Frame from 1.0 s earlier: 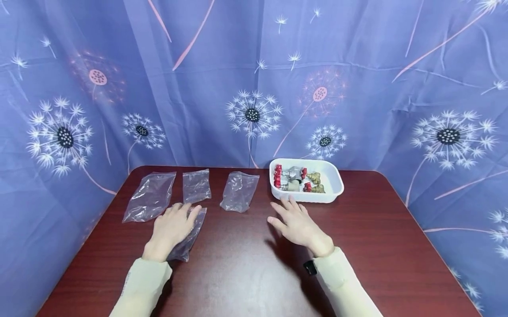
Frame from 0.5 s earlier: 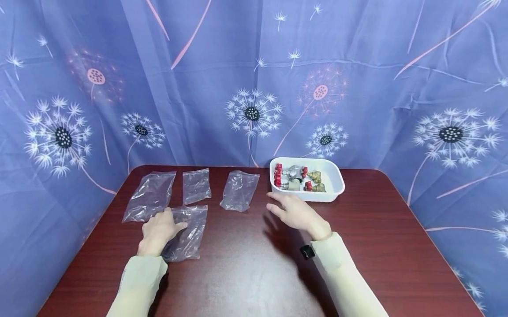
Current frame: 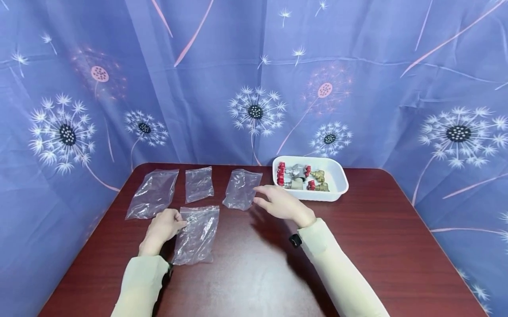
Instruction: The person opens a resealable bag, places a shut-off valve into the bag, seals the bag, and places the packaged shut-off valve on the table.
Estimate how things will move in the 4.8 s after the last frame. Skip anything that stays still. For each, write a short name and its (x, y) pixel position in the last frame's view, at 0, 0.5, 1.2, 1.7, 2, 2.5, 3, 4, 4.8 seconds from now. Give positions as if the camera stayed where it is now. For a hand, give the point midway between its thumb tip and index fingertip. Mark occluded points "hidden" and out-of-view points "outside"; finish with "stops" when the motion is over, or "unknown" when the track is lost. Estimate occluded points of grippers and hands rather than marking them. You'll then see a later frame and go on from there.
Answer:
clear resealable plastic bag: (196, 234) (209, 233) (235, 216) (245, 208) (248, 199) (251, 198) (254, 204) stops
left hand: (185, 225) (199, 219) (226, 199) (238, 194) (236, 187) (244, 193) (250, 199) (253, 213) (243, 194)
right hand: (256, 194) (245, 187) (253, 178) (257, 189) (258, 185) (257, 186) (254, 187) (268, 182) (266, 183)

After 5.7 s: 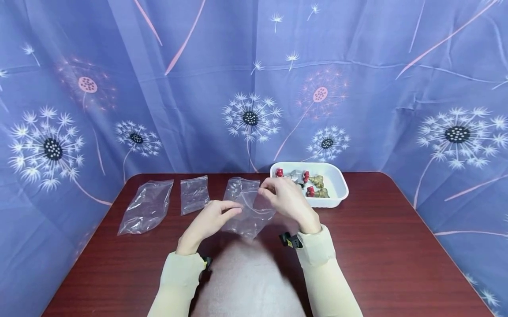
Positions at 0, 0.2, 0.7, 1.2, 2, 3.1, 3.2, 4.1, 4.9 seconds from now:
left hand: (244, 209) (244, 210) (240, 209) (236, 202) (236, 203) (245, 207) stops
right hand: (262, 192) (263, 192) (267, 186) (283, 179) (326, 183) (327, 188) (325, 188) (317, 193) (318, 186)

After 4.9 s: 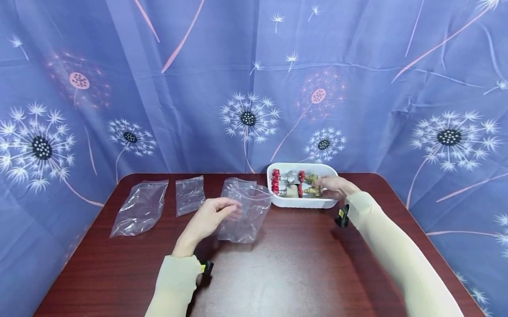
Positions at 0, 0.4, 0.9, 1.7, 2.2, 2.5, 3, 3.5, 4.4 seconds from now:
clear resealable plastic bag: (245, 216) (244, 216) (245, 217) (248, 219) (252, 222) stops
brass shut-off valve with red handwheel: (310, 190) (311, 185) (310, 175) (275, 183) (265, 193) (260, 199) (257, 202) (251, 209) (248, 217)
left hand: (242, 207) (241, 207) (243, 208) (247, 210) (251, 212) (253, 211) (253, 208) (256, 208) (254, 202)
right hand: (315, 187) (315, 179) (314, 166) (280, 174) (268, 185) (263, 189) (258, 192) (249, 201) (250, 187)

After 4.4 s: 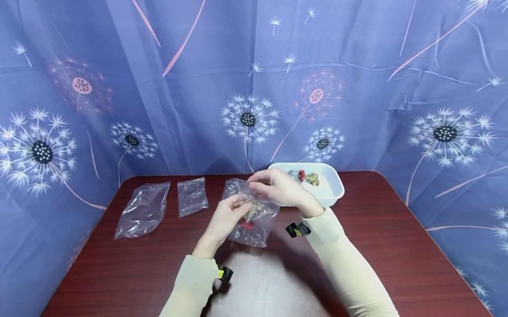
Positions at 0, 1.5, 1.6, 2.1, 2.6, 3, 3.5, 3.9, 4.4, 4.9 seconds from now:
brass shut-off valve with red handwheel: (250, 216) (264, 224) stops
right hand: (251, 186) (280, 199) (280, 199) (282, 198) (264, 195) (254, 203) (254, 206) (255, 205) (256, 205) (259, 207)

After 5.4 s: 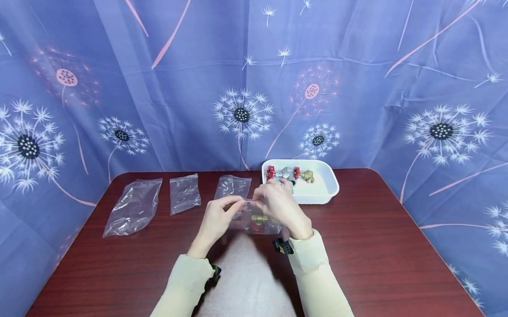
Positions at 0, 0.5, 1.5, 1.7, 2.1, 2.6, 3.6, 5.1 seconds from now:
right hand: (255, 205) (258, 207) (260, 206) (260, 206) (262, 206) (264, 207) (268, 207) (275, 210)

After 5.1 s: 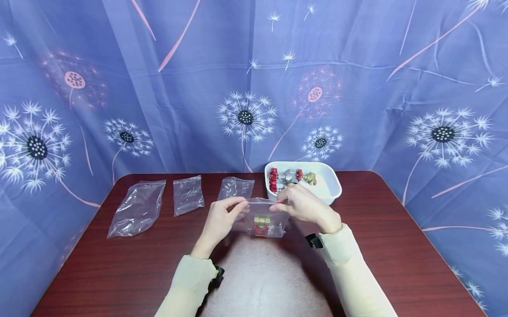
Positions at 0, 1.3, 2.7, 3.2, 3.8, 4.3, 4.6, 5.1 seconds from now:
clear resealable plastic bag: (259, 218) (260, 218) (260, 218) (262, 216) (264, 218) (263, 221) (260, 226) (237, 238)
brass shut-off valve with red handwheel: (261, 225) (262, 225) (262, 226) (263, 225) (262, 225) (260, 227) (257, 240) (230, 251)
left hand: (251, 204) (252, 204) (251, 204) (253, 201) (264, 220) (263, 221) (258, 225) (232, 237)
right hand: (279, 211) (287, 213) (293, 211) (279, 213) (271, 222) (269, 223) (264, 226) (238, 238)

